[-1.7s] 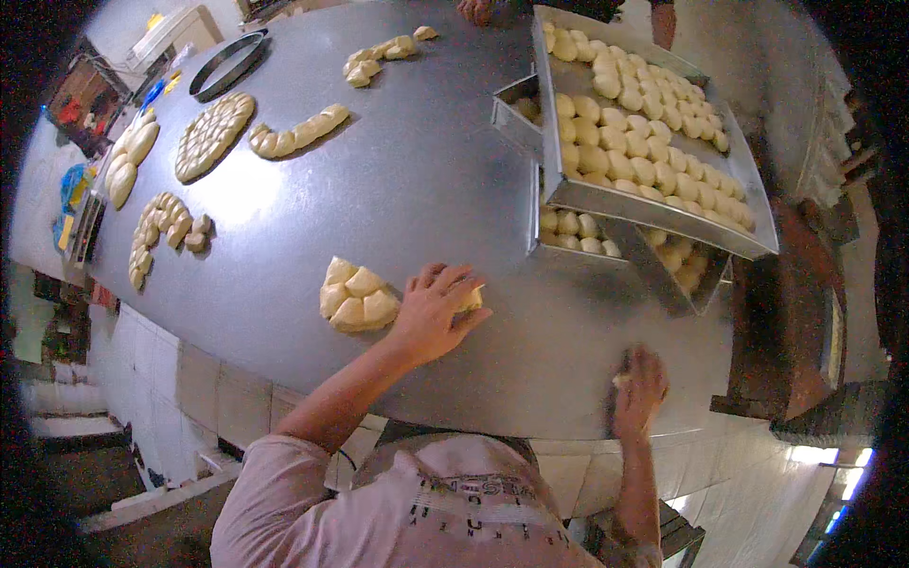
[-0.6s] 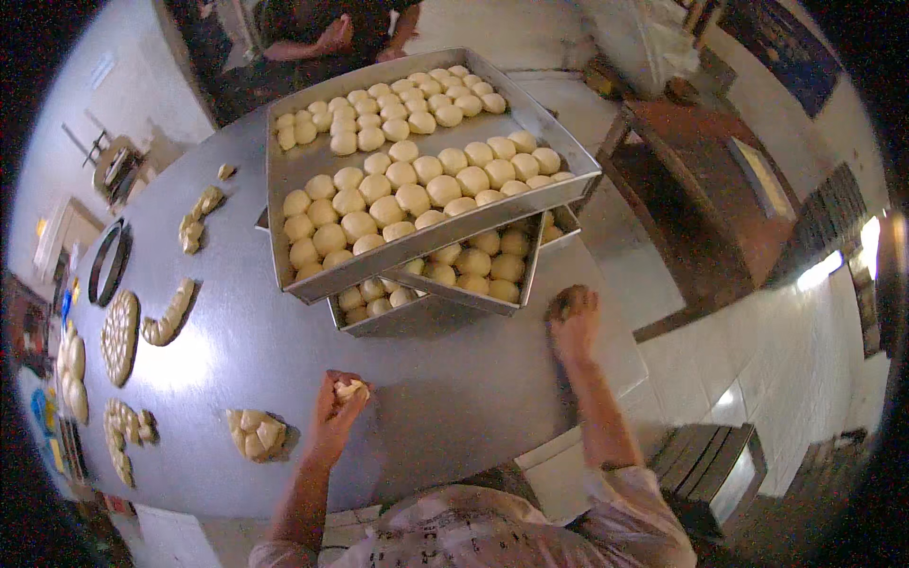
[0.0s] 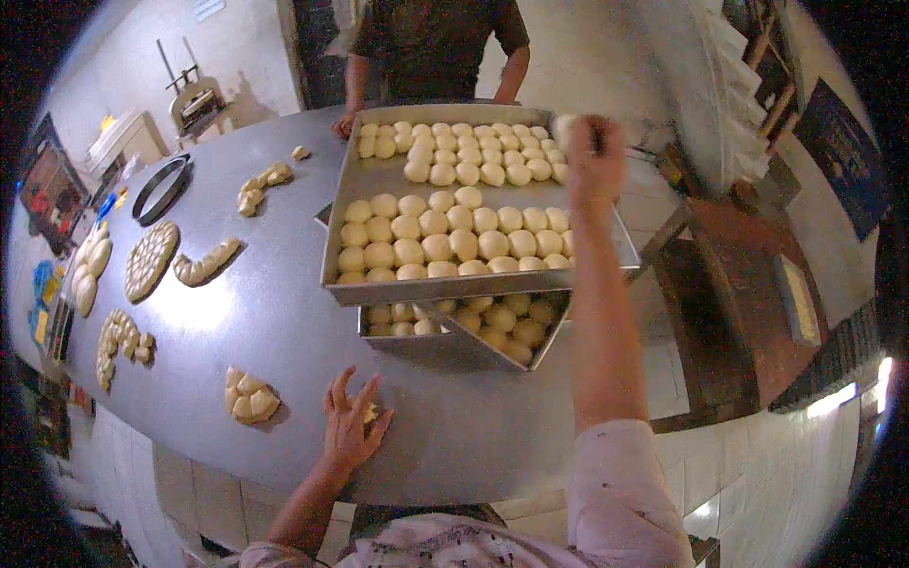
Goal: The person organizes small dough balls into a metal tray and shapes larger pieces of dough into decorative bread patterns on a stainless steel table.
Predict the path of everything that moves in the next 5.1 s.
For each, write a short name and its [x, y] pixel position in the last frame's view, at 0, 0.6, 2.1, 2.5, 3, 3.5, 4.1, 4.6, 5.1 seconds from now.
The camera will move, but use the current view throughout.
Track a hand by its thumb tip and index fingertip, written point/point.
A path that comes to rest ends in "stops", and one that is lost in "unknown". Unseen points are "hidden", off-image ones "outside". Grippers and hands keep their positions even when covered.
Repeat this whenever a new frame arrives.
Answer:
small dough ball: [369, 413] [358, 409] [358, 409] [358, 409] [314, 399] [336, 411] [292, 416] [344, 415] [486, 412]
small dough ball: hidden hidden [377, 476] [490, 465] [539, 406] [570, 353] [614, 261] hidden hidden
left hand: [378, 410]/[372, 391] [245, 390]/[237, 377] [360, 468]/[371, 456] [337, 403]/[342, 394] [330, 407]/[322, 405] [344, 422]/[339, 402] [309, 418]/[287, 421] [308, 418]/[329, 416] [330, 467]/[337, 456]
right hand: [554, 153]/[562, 141] [346, 388]/[330, 369] [375, 479]/[384, 407] [483, 465]/[487, 438] [522, 398]/[539, 388] [518, 405]/[529, 398] [631, 259]/[637, 239] [387, 360]/[383, 332] [491, 394]/[509, 381]

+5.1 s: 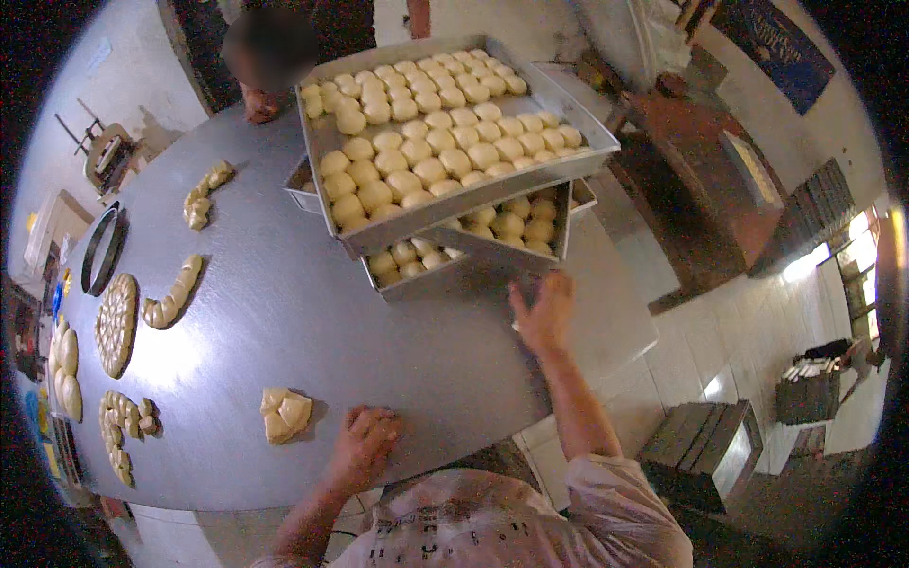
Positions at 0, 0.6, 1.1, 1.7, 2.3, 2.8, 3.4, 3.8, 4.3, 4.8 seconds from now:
small dough ball: [520, 325] [586, 287] [575, 304] [526, 77] hidden hidden hidden hidden hidden hidden
small dough ball: [370, 420] [363, 403] [367, 384] [369, 398] [541, 333] [514, 371] [488, 408] [463, 493] [537, 402] [576, 324]
wedge of cut dough: [286, 415] [286, 415] [286, 415] [286, 415] [286, 415] [281, 432] [405, 437] [393, 424] stops
left hand: [392, 440]/[395, 425] [382, 392]/[365, 392] [387, 380]/[371, 376] [368, 397]/[358, 388] [264, 405]/[253, 391] [288, 426]/[274, 413] [415, 435]/[418, 405] [437, 497]/[444, 479] [381, 433]/[380, 415] [348, 417]/[338, 392]
right hand: [518, 306]/[530, 288] [562, 291]/[570, 281] [576, 298]/[581, 286] [530, 79]/[533, 72] [533, 313]/[547, 293] [512, 359]/[522, 342] [498, 402]/[480, 355] [440, 497]/[415, 460] [532, 413]/[530, 396] [550, 332]/[559, 319]

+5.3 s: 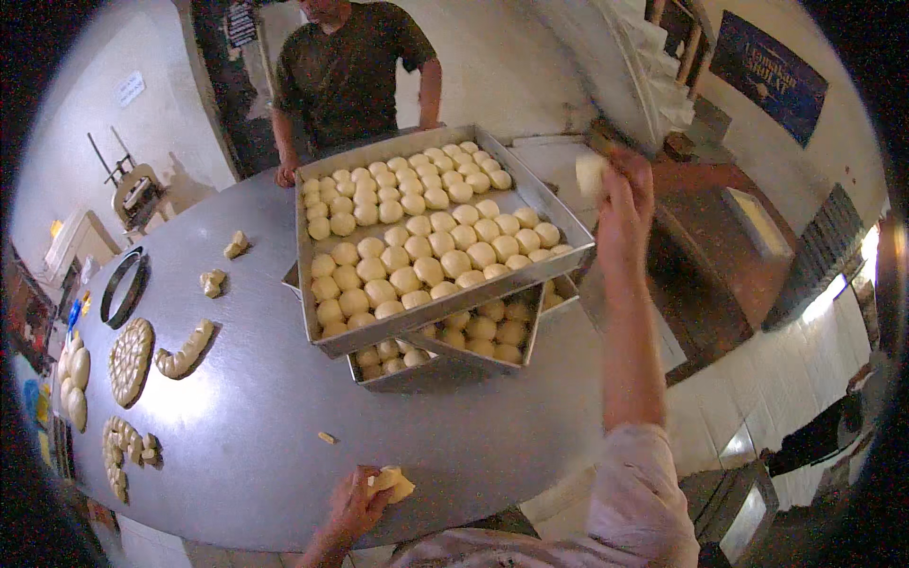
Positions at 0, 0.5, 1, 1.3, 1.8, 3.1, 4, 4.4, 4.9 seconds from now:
wedge of cut dough: [391, 486] [374, 473] [332, 477] [352, 479] [392, 475] [351, 451] [359, 469] [359, 470] [342, 453]
small dough ball: hidden hidden [501, 417] [545, 387] [527, 414] hidden hidden hidden hidden
small dough ball: hidden hidden hidden hidden hidden hidden [545, 370] [564, 358] [576, 395]
left hand: [384, 492]/[374, 475] [358, 481]/[347, 461] [323, 475]/[321, 464] [355, 482]/[349, 471] [388, 482]/[385, 463] [359, 467]/[352, 447] [365, 486]/[360, 466] [367, 469]/[355, 466] [357, 465]/[341, 455]
right hand: [602, 179]/[603, 163] [399, 430]/[390, 399] [497, 402]/[508, 383] [521, 397]/[537, 387] [522, 402]/[530, 386] [465, 286]/[459, 243] [534, 380]/[546, 370] [550, 373]/[558, 365] [567, 400]/[568, 383]

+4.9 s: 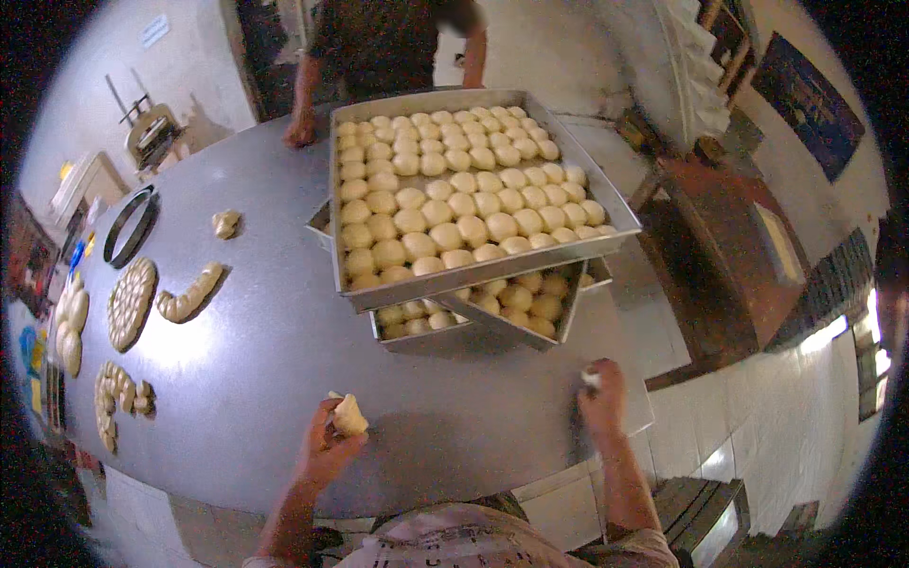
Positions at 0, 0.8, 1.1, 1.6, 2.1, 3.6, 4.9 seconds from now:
wedge of cut dough: [348, 416] [499, 404] [549, 395] [532, 359] [593, 368] hidden hidden
cluster of cut dough pieces: [125, 390] [125, 390] [125, 390] [125, 390] [125, 390] [125, 390] [251, 423]
left hand: [362, 430]/[346, 418] [336, 441]/[370, 435] [343, 449]/[363, 438] [356, 447]/[369, 431] [401, 261]/[407, 240] [157, 430]/[155, 435] [256, 425]/[244, 409]
right hand: [582, 383]/[585, 366] [374, 438]/[357, 411] [532, 393]/[542, 370] [539, 365]/[551, 356] [569, 369]/[577, 358] [298, 479]/[276, 453] [297, 442]/[297, 423]

